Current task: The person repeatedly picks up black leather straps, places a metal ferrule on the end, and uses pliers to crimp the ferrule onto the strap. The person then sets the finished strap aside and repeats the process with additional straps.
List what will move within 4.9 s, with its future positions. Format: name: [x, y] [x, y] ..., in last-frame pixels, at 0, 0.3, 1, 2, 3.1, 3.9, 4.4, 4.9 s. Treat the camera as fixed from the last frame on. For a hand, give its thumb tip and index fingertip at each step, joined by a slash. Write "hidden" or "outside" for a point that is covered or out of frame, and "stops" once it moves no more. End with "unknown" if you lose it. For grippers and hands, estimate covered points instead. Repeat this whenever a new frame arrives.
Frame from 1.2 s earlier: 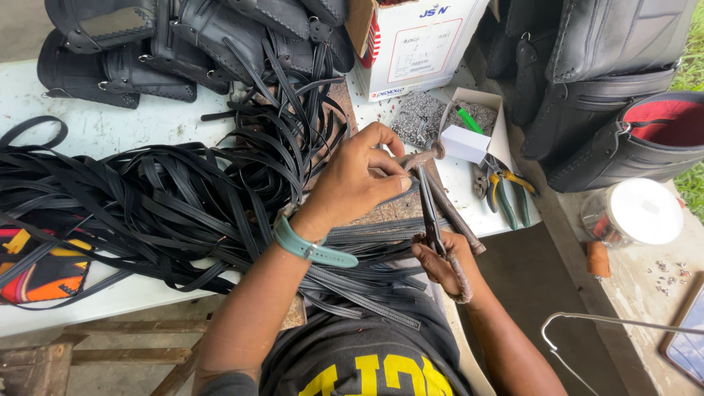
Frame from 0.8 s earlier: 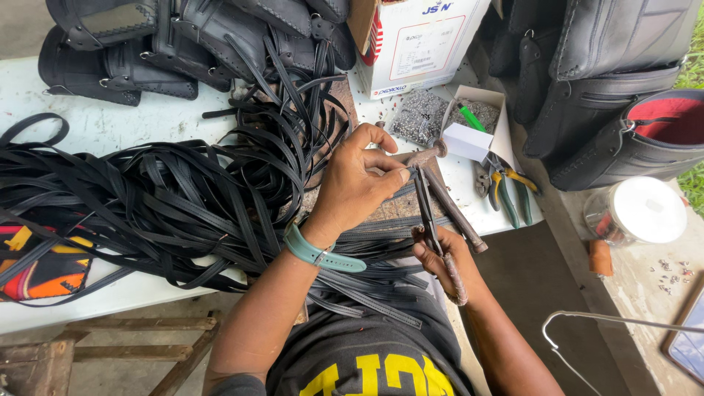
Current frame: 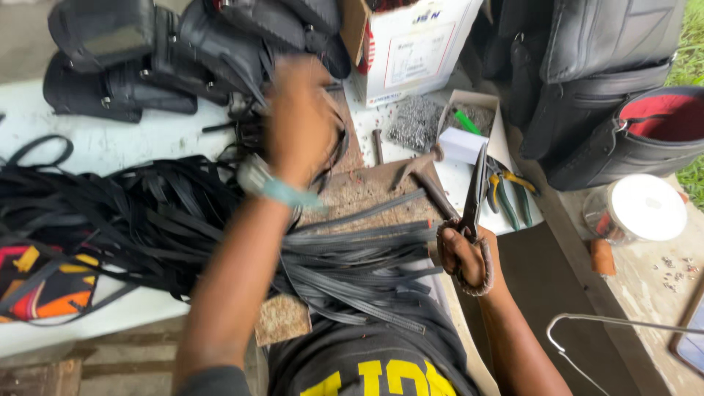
large metal scissors with wrapped handles: [470, 220] [469, 224] [424, 233] [429, 238] [448, 238] [478, 223] [480, 222] [420, 236]
black leather strap: [368, 211] [343, 222] [383, 185] [377, 186] [391, 191] hidden hidden hidden
black leather strap: hidden hidden hidden hidden hidden [405, 230] [419, 229] [383, 182]
left hand: [322, 86]/[326, 67] [415, 195]/[416, 196] [404, 185]/[401, 176] [399, 192]/[387, 166] [393, 199]/[392, 168] [396, 207]/[395, 198] [415, 228]/[411, 225] [402, 180]/[399, 169]
right hand: [449, 231]/[448, 246] [446, 232]/[446, 248] [405, 244]/[403, 241] [414, 255]/[414, 250] [429, 255]/[435, 257] [450, 231]/[448, 242] [453, 226]/[455, 240] [401, 248]/[405, 251]

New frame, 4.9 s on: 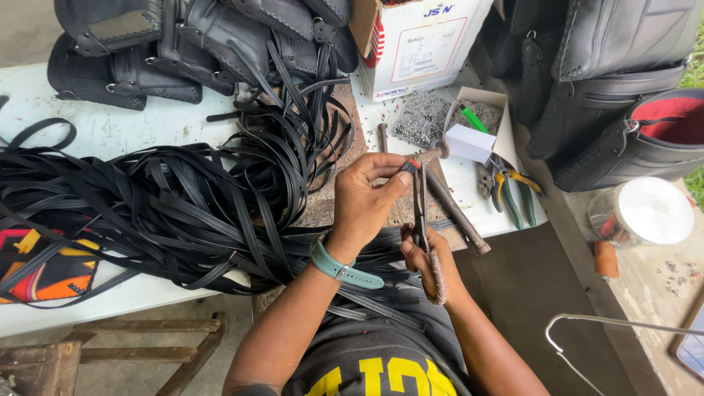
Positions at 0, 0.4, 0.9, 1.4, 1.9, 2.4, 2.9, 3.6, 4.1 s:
large metal scissors with wrapped handles: [422, 233] [421, 231] [427, 236] [427, 234] [439, 241] [431, 236] [429, 233] [428, 234] [457, 225]
black leather strap: [387, 177] [385, 178] [381, 175] [381, 175] [397, 185] [380, 174] [382, 173] [381, 174] [331, 173]
left hand: [407, 176]/[404, 165] [409, 175]/[404, 169] [402, 178]/[401, 170] [403, 179]/[403, 172] [397, 185]/[398, 160] [401, 181]/[396, 161] [404, 179]/[396, 163] [402, 178]/[394, 165] [389, 105]/[382, 106]
right hand: [402, 244]/[407, 247] [401, 238]/[405, 247] [408, 249]/[409, 245] [404, 245]/[409, 254] [420, 255]/[433, 255] [405, 250]/[418, 262] [412, 249]/[412, 246] [408, 247]/[413, 252] [432, 234]/[433, 243]

